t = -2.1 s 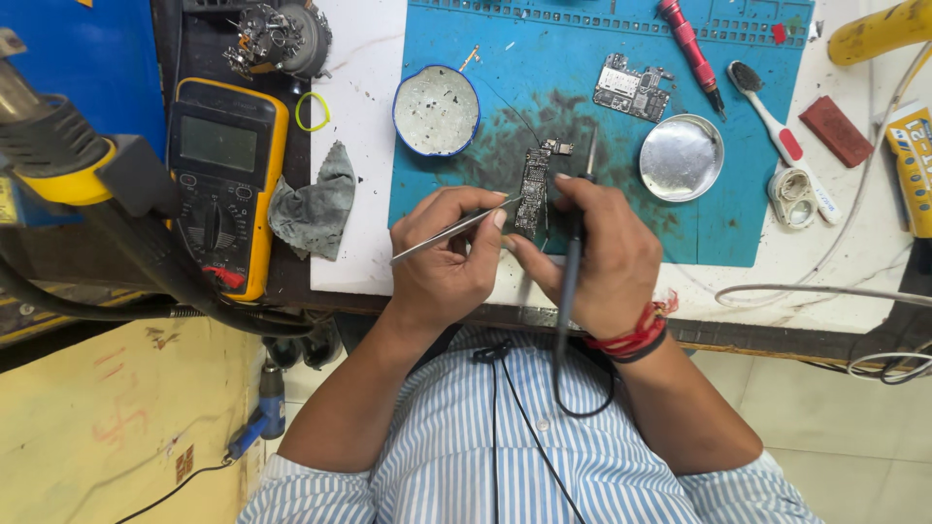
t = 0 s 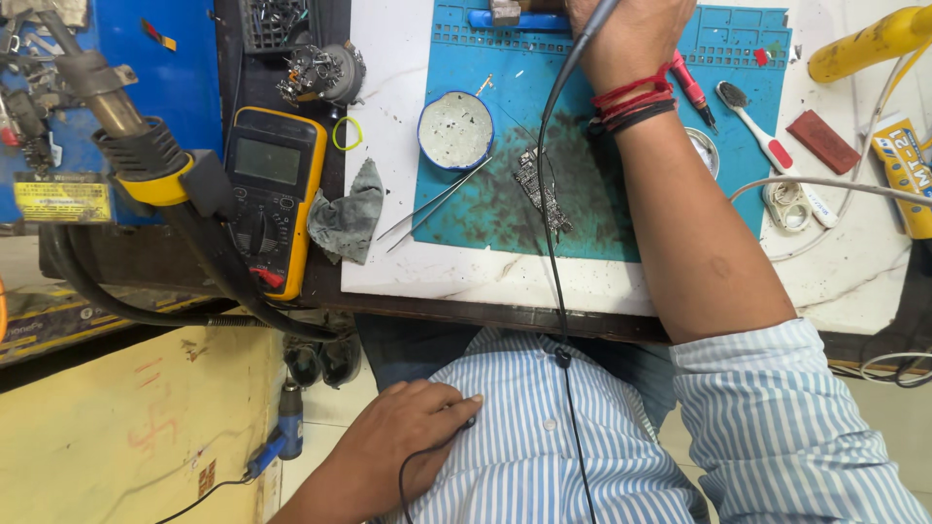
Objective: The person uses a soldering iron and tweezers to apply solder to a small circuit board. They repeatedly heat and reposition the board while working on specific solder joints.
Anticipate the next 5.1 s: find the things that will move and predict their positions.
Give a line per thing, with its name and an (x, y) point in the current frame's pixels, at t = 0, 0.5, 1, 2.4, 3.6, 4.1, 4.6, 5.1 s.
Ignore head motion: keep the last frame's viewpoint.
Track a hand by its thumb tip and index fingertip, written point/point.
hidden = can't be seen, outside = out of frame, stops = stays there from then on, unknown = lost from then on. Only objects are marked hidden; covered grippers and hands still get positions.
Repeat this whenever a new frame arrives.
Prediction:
black soldering iron: hidden hidden hidden (613, 201) (496, 187) (513, 187) (515, 190) (607, 249)
left hand: (447, 442)/(478, 401) (450, 430)/(470, 397) (406, 485)/(414, 440) (570, 285)/(565, 238) (517, 233)/(517, 211) (531, 232)/(532, 212) (534, 238)/(532, 214) (600, 319)/(591, 292)

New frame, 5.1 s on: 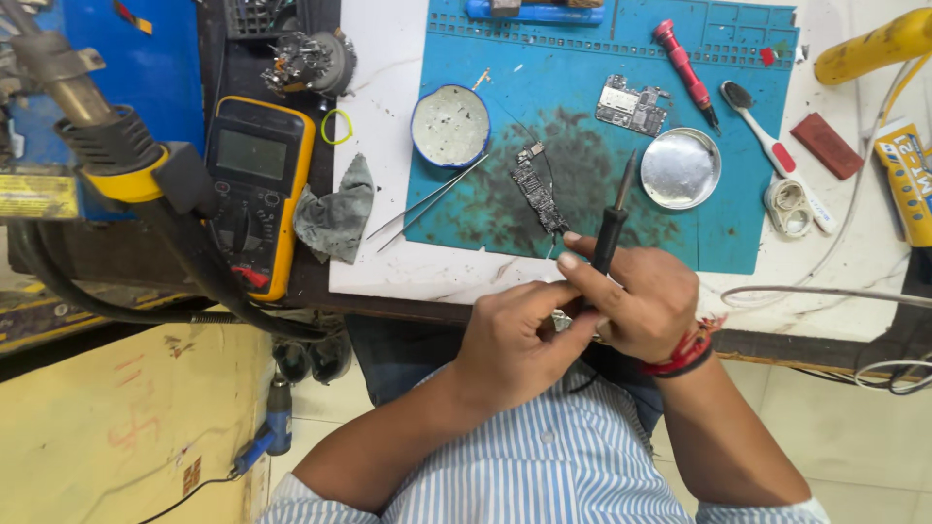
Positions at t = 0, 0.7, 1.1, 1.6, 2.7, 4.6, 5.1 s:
black soldering iron: (604, 250) (571, 206) (621, 207) (642, 284) (633, 295) stops
metal tweezers: (430, 201) (423, 201) (410, 206) (477, 217) (471, 225) stops
long narrow circuit board: (539, 189) (523, 210) (538, 204) stops
left hand: (595, 323)/(586, 295) (406, 225)/(397, 213) (419, 249)/(420, 203) (509, 220)/(506, 203) (508, 227)/(507, 218) stops
right hand: (573, 287)/(570, 254) (559, 219)/(547, 195) (575, 215)/(609, 166) (599, 254)/(611, 240) (582, 260)/(595, 254) (578, 259)/(590, 248) (577, 257)/(588, 246)

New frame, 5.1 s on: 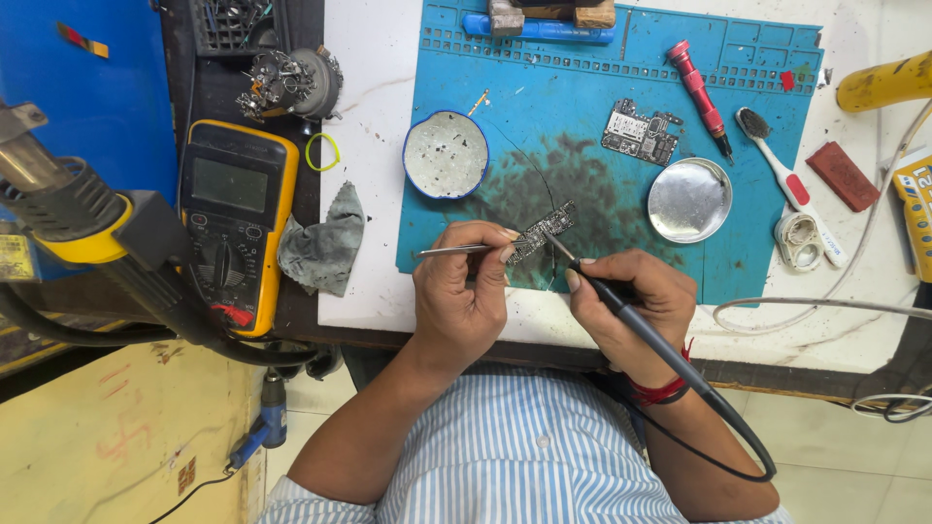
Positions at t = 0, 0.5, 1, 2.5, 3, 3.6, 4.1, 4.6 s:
black soldering iron: (626, 314) (625, 314) (625, 313) (633, 295) (595, 291) (612, 286) (639, 312) (632, 314)
metal tweezers: (466, 249) (466, 249) (467, 249) (460, 245) (533, 271) (454, 297) (469, 229) (480, 230)
long narrow circuit board: (539, 234) (539, 234) (539, 234) (539, 234) (547, 245) (551, 258) stops
left hand: (505, 245)/(504, 237) (505, 245)/(504, 237) (505, 245)/(504, 236) (492, 249)/(495, 239) (536, 286)/(532, 260) (481, 271)/(474, 245) (517, 231)/(510, 222) (523, 232)/(517, 226)
right hand: (576, 276)/(588, 266) (575, 274)/(588, 267) (574, 275)/(586, 265) (591, 261)/(597, 238) (580, 251)/(572, 218) (569, 266)/(607, 226) (589, 270)/(603, 263) (578, 272)/(593, 269)

